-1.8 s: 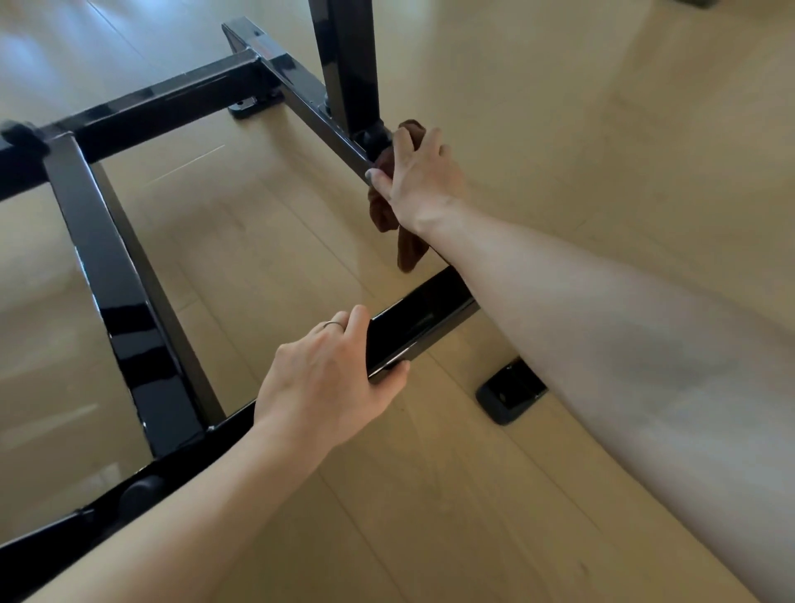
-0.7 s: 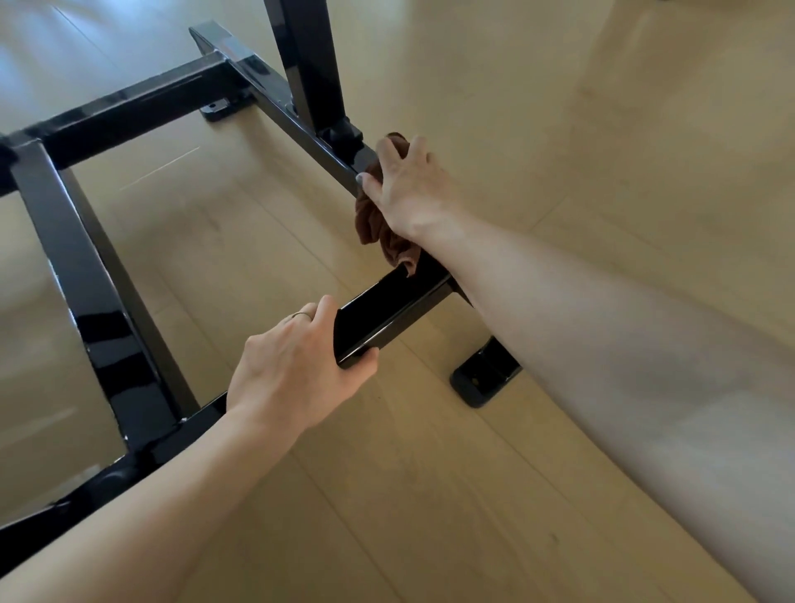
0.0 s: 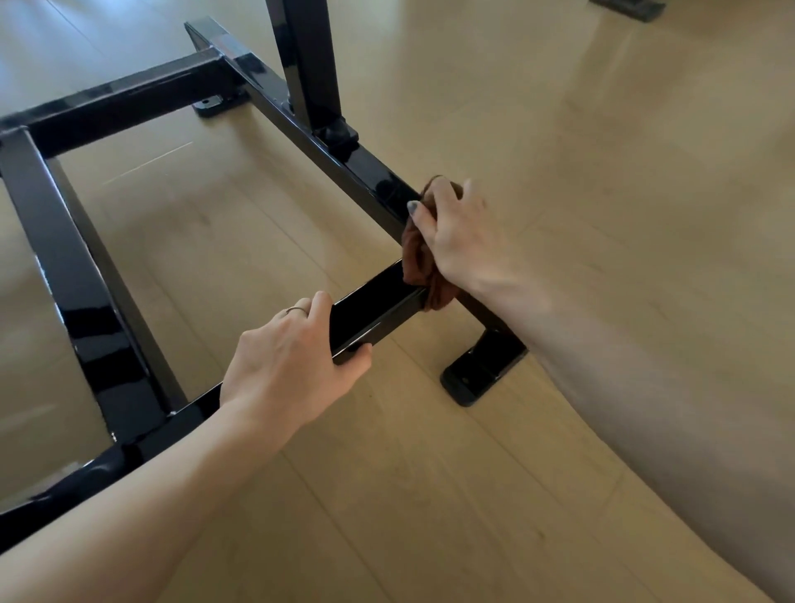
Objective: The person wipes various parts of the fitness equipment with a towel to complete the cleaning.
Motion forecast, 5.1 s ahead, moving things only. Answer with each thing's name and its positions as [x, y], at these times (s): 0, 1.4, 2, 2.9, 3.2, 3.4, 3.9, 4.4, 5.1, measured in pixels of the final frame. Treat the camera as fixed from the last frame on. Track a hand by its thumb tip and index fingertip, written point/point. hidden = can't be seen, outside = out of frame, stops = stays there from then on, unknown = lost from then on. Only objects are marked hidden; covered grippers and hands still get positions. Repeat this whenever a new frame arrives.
brown towel: [425, 245] [371, 288] [249, 388] [293, 363] [295, 355] [223, 457] [108, 447] hidden hidden
left hand: [367, 336]/[324, 326] [364, 349]/[322, 328] [215, 469]/[197, 374] [207, 475]/[193, 373] [223, 483]/[195, 363] [224, 522]/[191, 373] [19, 408]/[35, 360] unknown
right hand: [414, 201]/[430, 204] [349, 294]/[367, 291] [217, 389]/[235, 380] [276, 349]/[288, 339] [275, 340]/[283, 324] [172, 389]/[192, 407] [66, 242]/[50, 385] unknown

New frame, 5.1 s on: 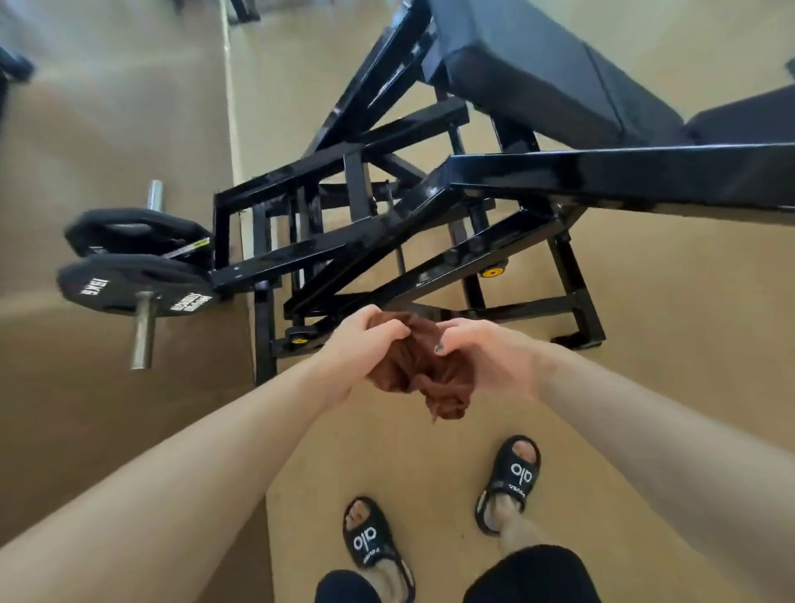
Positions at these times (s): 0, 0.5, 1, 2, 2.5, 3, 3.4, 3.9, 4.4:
brown towel: [422, 361] [306, 362] [279, 304] [246, 181] [308, 185] [445, 187] [372, 216] [450, 189] [449, 186]
left hand: [408, 326]/[404, 326] [283, 318]/[279, 320] [242, 280]/[245, 274] [256, 163]/[254, 167] [315, 189]/[322, 187] [315, 255]/[328, 221] [319, 256]/[328, 236] stops
right hand: [430, 350]/[417, 342] [323, 362]/[328, 349] [293, 286]/[306, 282] [261, 150]/[284, 152] [310, 170]/[331, 164] [425, 199]/[444, 178] [351, 219]/[374, 204] [421, 203]/[446, 178] [425, 195]/[447, 174]

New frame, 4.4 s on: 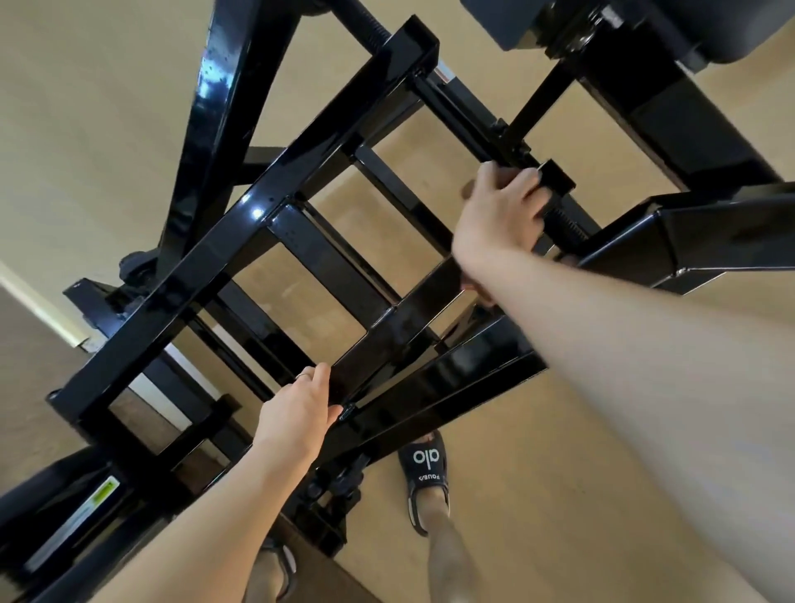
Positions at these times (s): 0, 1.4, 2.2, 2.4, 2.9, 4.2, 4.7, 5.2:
brown towel: [499, 199] [330, 383] [280, 435] [285, 429] [212, 492] [354, 298] [339, 250] [321, 243]
left hand: [339, 397]/[325, 360] [349, 405]/[323, 365] [296, 437]/[275, 410] [320, 406]/[297, 382] [220, 496]/[201, 472] [415, 310]/[418, 270] [365, 259]/[368, 228] [335, 258]/[343, 218]
right hand: [460, 229]/[482, 178] [357, 329]/[375, 278] [387, 348]/[367, 309] [329, 380]/[326, 347] [306, 392]/[337, 377] [438, 332]/[441, 326] [418, 311]/[438, 319] [424, 313]/[441, 316]

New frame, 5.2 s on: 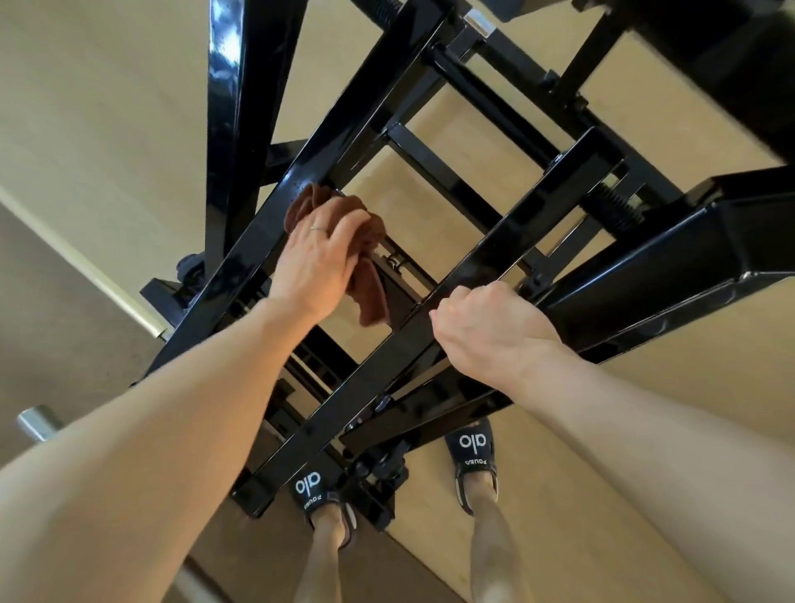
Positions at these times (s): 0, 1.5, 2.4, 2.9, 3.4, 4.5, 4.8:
brown towel: [342, 242] [348, 250] [333, 202] [417, 42] [369, 115] [423, 26] [399, 63]
left hand: [357, 257]/[361, 215] [381, 293]/[389, 252] [340, 251]/[354, 180] [424, 40]/outside [368, 133]/[369, 70] [426, 87]/outside [401, 111]/[402, 36]
right hand: [445, 314]/[464, 315] [455, 319]/[469, 316] [393, 239]/[405, 302] [400, 243]/[404, 290] [381, 227]/[380, 268] [383, 233]/[379, 275] [382, 232]/[377, 274]

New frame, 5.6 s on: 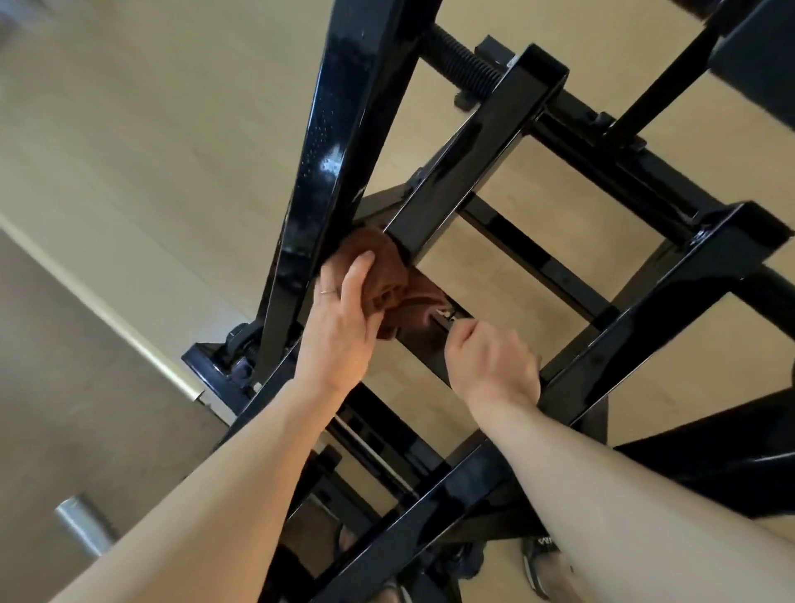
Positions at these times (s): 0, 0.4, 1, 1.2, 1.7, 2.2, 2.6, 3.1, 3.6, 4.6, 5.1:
brown towel: [379, 283] [320, 332] [259, 415] [253, 398] [212, 456] [222, 456] [216, 224] [332, 27] [324, 78] hidden hidden
left hand: [378, 307]/[366, 256] [343, 338]/[314, 303] [267, 416]/[241, 392] [284, 385]/[257, 365] [224, 456]/[200, 436] [226, 461]/[212, 432] [236, 238]/[206, 186] [354, 39]/outside [378, 78]/outside unknown
right hand: [472, 313]/[467, 362] [471, 313]/[466, 360] [387, 343]/[395, 316] [270, 386]/[287, 358] [288, 392]/[291, 349] [282, 391]/[272, 346] [403, 295]/[405, 240] [458, 129]/[451, 61] [415, 66]/outside unknown

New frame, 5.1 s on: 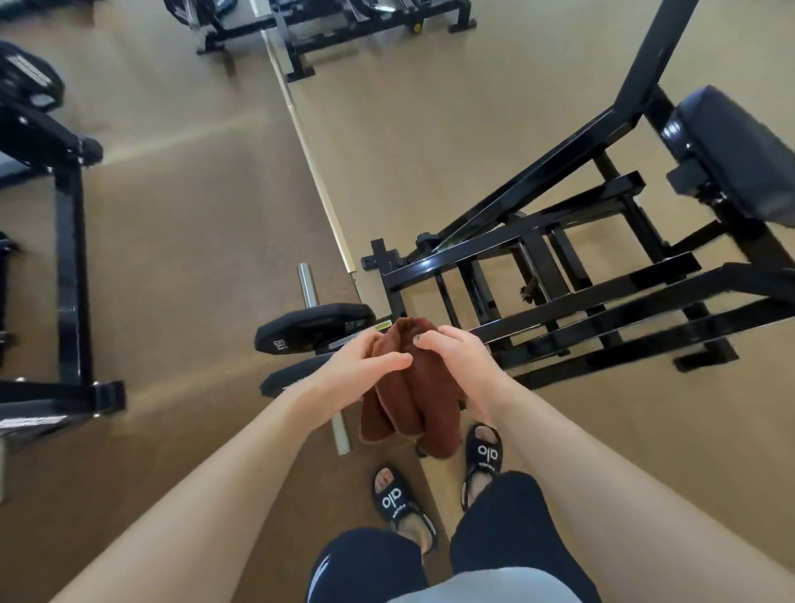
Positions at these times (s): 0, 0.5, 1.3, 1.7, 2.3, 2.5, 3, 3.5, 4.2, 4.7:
brown towel: [412, 385] [448, 392] [229, 322] [188, 299] [162, 174] [146, 130] [127, 34] outside outside outside
left hand: [413, 352]/[401, 342] [400, 358]/[421, 356] [193, 285]/[196, 291] [186, 275]/[206, 264] [156, 149]/[195, 148] [145, 105]/[181, 110] [140, 16]/[159, 14] outside outside outside
right hand: [413, 334]/[412, 341] [445, 350]/[441, 353] [221, 268]/[230, 284] [193, 262]/[200, 270] [148, 140]/[184, 161] [143, 97]/[171, 121] [134, 9]/[150, 26] outside outside outside

